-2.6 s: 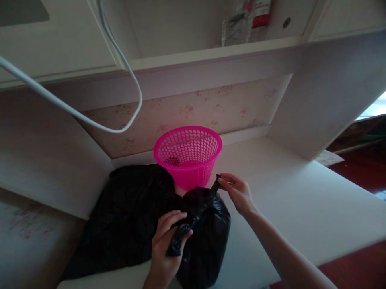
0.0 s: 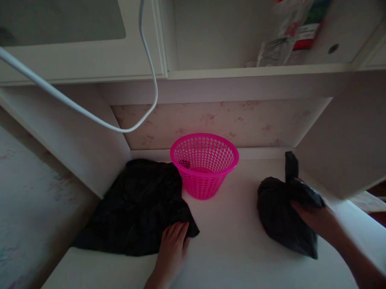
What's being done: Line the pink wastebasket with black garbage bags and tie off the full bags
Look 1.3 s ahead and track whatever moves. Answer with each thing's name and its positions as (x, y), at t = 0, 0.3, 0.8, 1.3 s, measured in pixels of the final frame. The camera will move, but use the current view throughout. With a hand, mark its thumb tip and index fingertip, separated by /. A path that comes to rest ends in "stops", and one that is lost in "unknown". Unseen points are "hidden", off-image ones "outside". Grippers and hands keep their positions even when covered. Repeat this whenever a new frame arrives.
empty black garbage bag: (142, 210) (137, 227) (146, 225) (144, 227)
left hand: (184, 238)/(189, 224) (183, 252)/(195, 247) (130, 210)/(132, 208) (113, 213)/(119, 210)
right hand: (293, 195)/(292, 186) (241, 224)/(241, 212) (181, 203)/(180, 193) (167, 246)/(164, 227)

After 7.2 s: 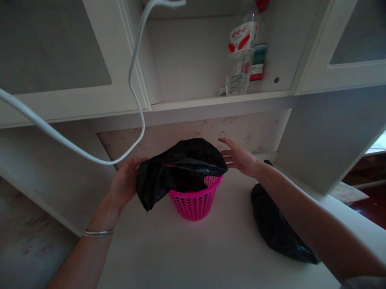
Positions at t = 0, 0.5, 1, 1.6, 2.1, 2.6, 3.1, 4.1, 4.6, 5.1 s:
empty black garbage bag: (180, 169) (186, 172) (184, 223) (190, 221) (187, 206) (191, 208) (191, 218) (187, 210) (181, 203) (185, 211)
left hand: (140, 157)/(150, 163) (161, 175)/(162, 173) (135, 210)/(139, 207) (139, 209)/(133, 204) (138, 192)/(137, 190) (153, 179)/(152, 181) (152, 198)/(152, 201) unknown
right hand: (221, 141)/(215, 143) (216, 164)/(214, 159) (219, 171)/(224, 171) (232, 191)/(233, 187) (228, 176)/(224, 168) (209, 168)/(205, 168) (217, 174)/(216, 175) (225, 280)/(199, 250) (211, 236)/(197, 227) outside/(184, 251)

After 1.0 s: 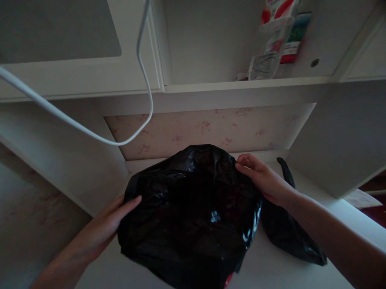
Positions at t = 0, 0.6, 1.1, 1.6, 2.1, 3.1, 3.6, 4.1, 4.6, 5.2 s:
empty black garbage bag: (192, 214) (198, 212) (195, 197) (197, 199) (197, 208) (195, 201) (188, 193) (193, 202) (181, 208) (191, 204)
left hand: (143, 196)/(146, 193) (146, 196)/(140, 190) (145, 178)/(144, 176) (160, 167)/(159, 168) (158, 185)/(158, 188) unknown
right hand: (232, 164)/(237, 164) (245, 186)/(245, 182) (240, 170)/(235, 161) (218, 161)/(214, 161) (226, 168)/(225, 168) (233, 273)/(206, 241) (218, 229)/(204, 218) (223, 285)/(192, 241) (218, 260)/(187, 224) outside/(202, 242)

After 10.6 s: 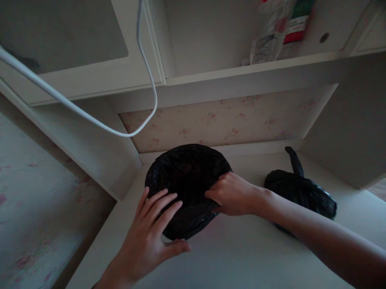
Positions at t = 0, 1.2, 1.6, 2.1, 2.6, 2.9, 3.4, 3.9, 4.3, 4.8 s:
empty black garbage bag: (188, 188) (184, 179) (186, 184) (191, 185) (188, 180) (187, 187) (183, 182) (186, 191) stops
left hand: (188, 238)/(183, 203) (207, 212)/(200, 197) (188, 212)/(184, 209) (176, 212)/(169, 212) (202, 219)/(206, 208) (163, 211)/(176, 217) (203, 223)/(197, 206) (157, 210)/(164, 212) (184, 236)/(184, 202) (175, 228)/(173, 233)
right hand: (213, 208)/(214, 201) (216, 212)/(199, 186) (214, 207)/(214, 202) (215, 215)/(215, 209) (229, 191)/(213, 179) (231, 204)/(220, 195) (221, 203)/(212, 197) (218, 228)/(206, 214) (228, 214)/(203, 191) (222, 202)/(222, 203)

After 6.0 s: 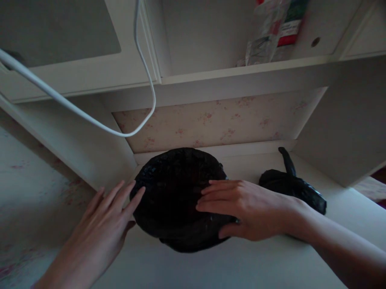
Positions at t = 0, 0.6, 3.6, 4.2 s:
empty black garbage bag: (181, 198) (178, 196) (199, 211) (198, 207)
left hand: (127, 216)/(148, 197) (193, 228)/(193, 223) (146, 221)/(146, 200) (159, 225)/(158, 209)
right hand: (219, 236)/(195, 209) (222, 180)/(216, 189) (252, 212)/(252, 181) (248, 184)/(241, 170)

